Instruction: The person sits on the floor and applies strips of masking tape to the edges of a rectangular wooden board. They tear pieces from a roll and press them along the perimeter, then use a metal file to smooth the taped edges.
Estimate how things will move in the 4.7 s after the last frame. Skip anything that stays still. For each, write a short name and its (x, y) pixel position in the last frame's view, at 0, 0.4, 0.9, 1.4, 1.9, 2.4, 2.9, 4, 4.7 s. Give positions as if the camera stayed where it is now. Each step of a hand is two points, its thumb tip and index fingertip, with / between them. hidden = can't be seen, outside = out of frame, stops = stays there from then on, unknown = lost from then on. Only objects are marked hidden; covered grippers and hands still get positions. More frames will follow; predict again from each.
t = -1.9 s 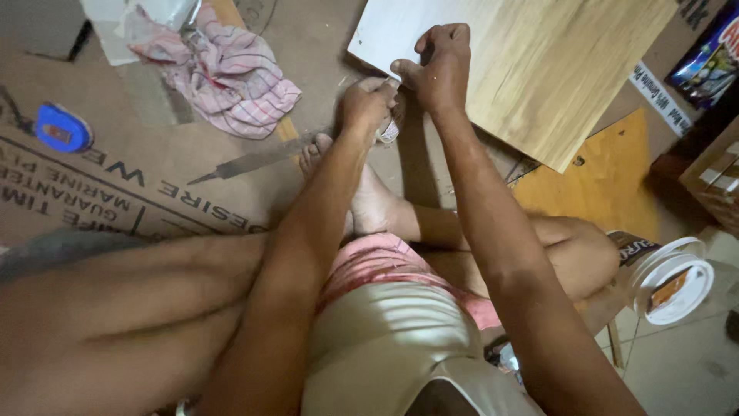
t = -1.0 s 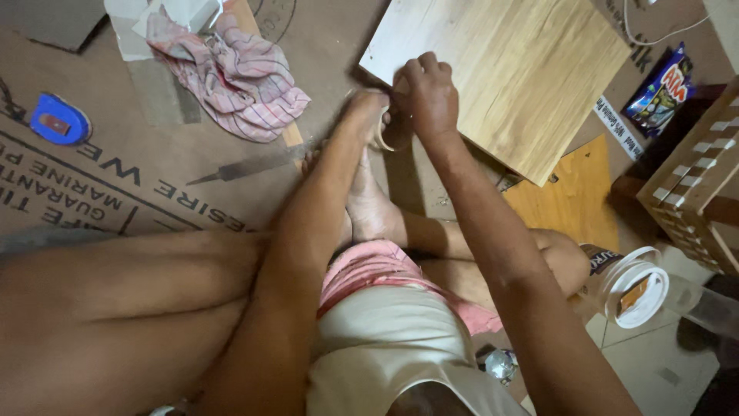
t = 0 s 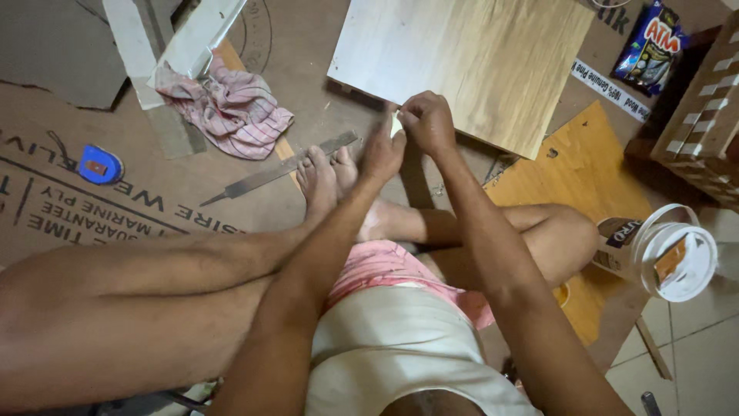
roll of masking tape: (395, 125) (395, 136) (396, 139) (396, 142) (400, 139) (403, 142) (394, 123) (418, 152) (416, 156)
left hand: (401, 131)/(390, 101) (400, 109)/(401, 115) (400, 109)/(402, 114) (402, 107)/(404, 116) (399, 115)/(402, 117) (395, 117)/(402, 119) (395, 123)/(390, 111) (423, 129)/(425, 130) (419, 126)/(421, 129)
right hand: (402, 116)/(405, 114) (405, 99)/(410, 98) (401, 91)/(427, 75) (401, 93)/(418, 73) (408, 99)/(408, 85) (403, 94)/(407, 84) (427, 117)/(431, 89) (435, 106)/(441, 107) (431, 110)/(445, 90)

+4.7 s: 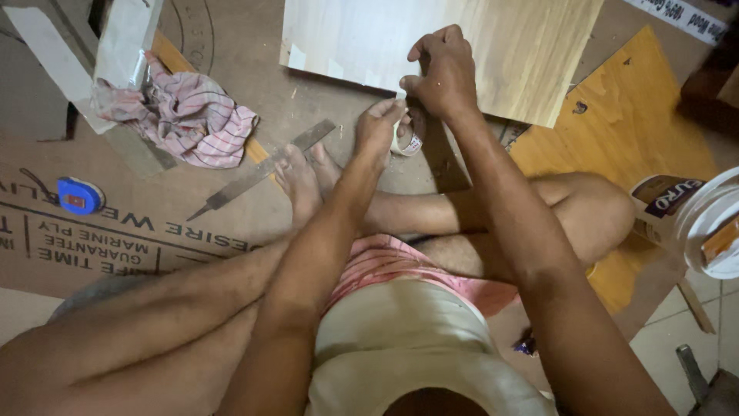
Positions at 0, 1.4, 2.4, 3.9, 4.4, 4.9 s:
roll of masking tape: (405, 136) (401, 128) (470, 192) (489, 182) (460, 179) (454, 168)
left hand: (402, 102)/(407, 103) (390, 97)/(398, 100) (448, 197)/(466, 184) (484, 212)/(482, 203) (469, 201)/(470, 192) (457, 174)/(458, 170)
right hand: (405, 87)/(417, 60) (403, 84)/(406, 76) (474, 198)/(482, 160) (472, 150)/(486, 143) (444, 147)/(450, 137) (453, 141)/(455, 130)

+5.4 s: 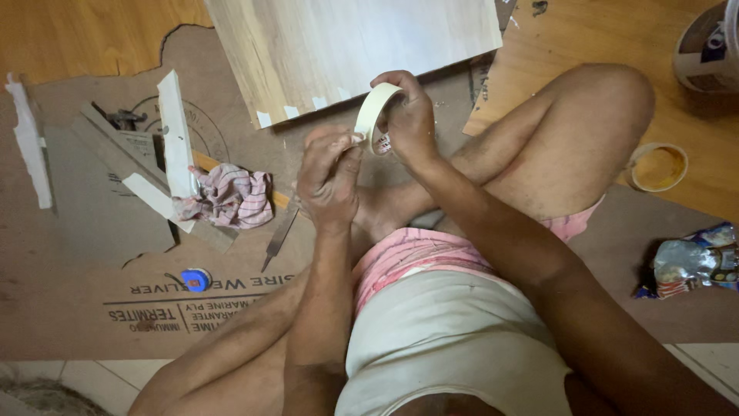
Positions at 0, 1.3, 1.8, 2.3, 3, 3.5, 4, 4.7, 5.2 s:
roll of masking tape: (379, 117) (386, 126) (393, 131) (387, 126) (389, 126) (396, 121) (403, 124) (407, 122) (377, 126)
left hand: (360, 151)/(349, 140) (367, 89)/(364, 74) (375, 85)/(347, 59) (359, 107)/(362, 107) (378, 99)/(385, 100) (382, 92)/(390, 99) (388, 99)/(393, 99) (387, 100)/(396, 98) (365, 123)/(368, 102)
right hand: (382, 104)/(374, 85) (389, 112)/(382, 108) (393, 117)/(388, 128) (390, 121)/(385, 129) (382, 92)/(383, 81) (359, 80)/(370, 67) (365, 96)/(364, 73) (378, 84)/(372, 71) (383, 77)/(378, 71)

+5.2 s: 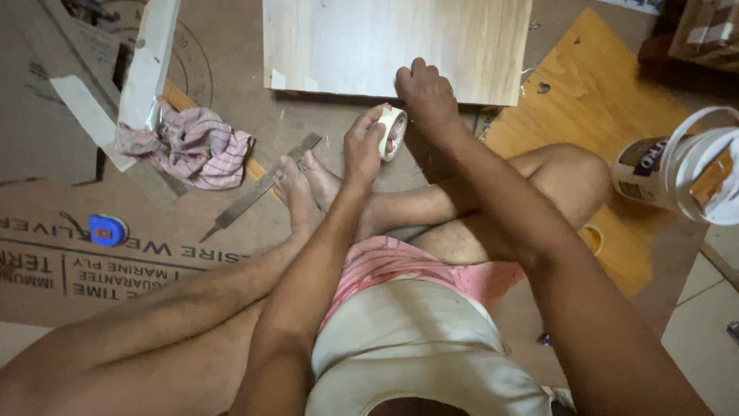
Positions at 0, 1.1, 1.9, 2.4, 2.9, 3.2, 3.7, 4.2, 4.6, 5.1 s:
roll of masking tape: (390, 132) (407, 134) stops
left hand: (381, 125)/(388, 108) (404, 148)/(394, 89) (416, 145)/(408, 84) (413, 145)/(407, 85) (411, 141)/(411, 87) (408, 143)/(412, 88) (411, 142)/(410, 87) (413, 146)/(411, 91) (409, 149)/(407, 91) (408, 151)/(410, 92)
right hand: (407, 92)/(407, 85) (424, 131)/(434, 128) (430, 128)/(432, 130) (431, 127)/(432, 132) (423, 137)/(430, 132) (424, 135)/(432, 134) (423, 140)/(434, 136) (424, 142)/(436, 140) (426, 144)/(435, 140) (431, 137)/(438, 132)

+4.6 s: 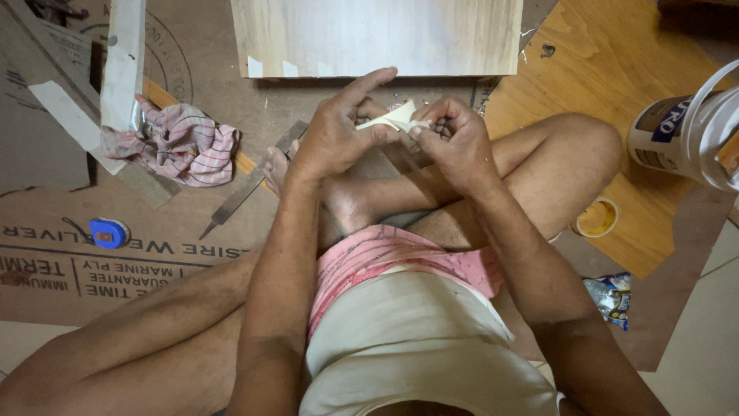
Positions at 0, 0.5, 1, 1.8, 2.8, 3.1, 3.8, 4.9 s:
roll of masking tape: (389, 118) (388, 117) (384, 115) (389, 114) (392, 114) (392, 121) (419, 124) (414, 116)
left hand: (396, 137)/(390, 70) (394, 140)/(394, 71) (395, 135)/(385, 64) (396, 135)/(390, 70) (389, 135)/(392, 92) (394, 123)/(394, 117) (417, 85)/(422, 99) (412, 87)/(416, 88)
right hand: (416, 129)/(427, 124) (420, 122)/(428, 116) (418, 116)/(421, 112) (422, 122)/(429, 120) (430, 112)/(437, 111) (418, 103)/(425, 96) (420, 64)/(424, 58) (413, 77)/(412, 48)

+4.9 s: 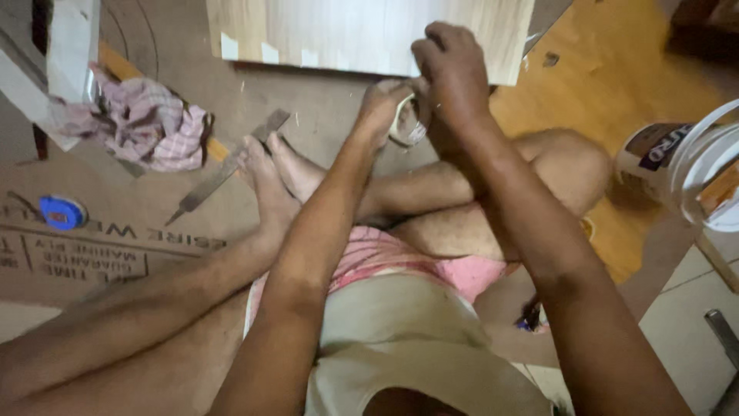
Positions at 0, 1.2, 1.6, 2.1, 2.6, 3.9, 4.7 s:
roll of masking tape: (409, 120) (422, 120) (425, 120) (433, 101) (437, 123) (442, 113) (429, 129)
left hand: (409, 91)/(413, 92) (421, 120)/(427, 92) (427, 127)/(433, 94) (436, 99)/(425, 88) (442, 81)/(444, 95) (441, 84)/(445, 87) (413, 101)/(419, 106)
right hand: (416, 83)/(419, 54) (429, 113)/(438, 92) (435, 112)/(442, 109) (448, 81)/(454, 84) (442, 63)/(467, 44) (447, 77)/(451, 60) (435, 74)/(444, 59)

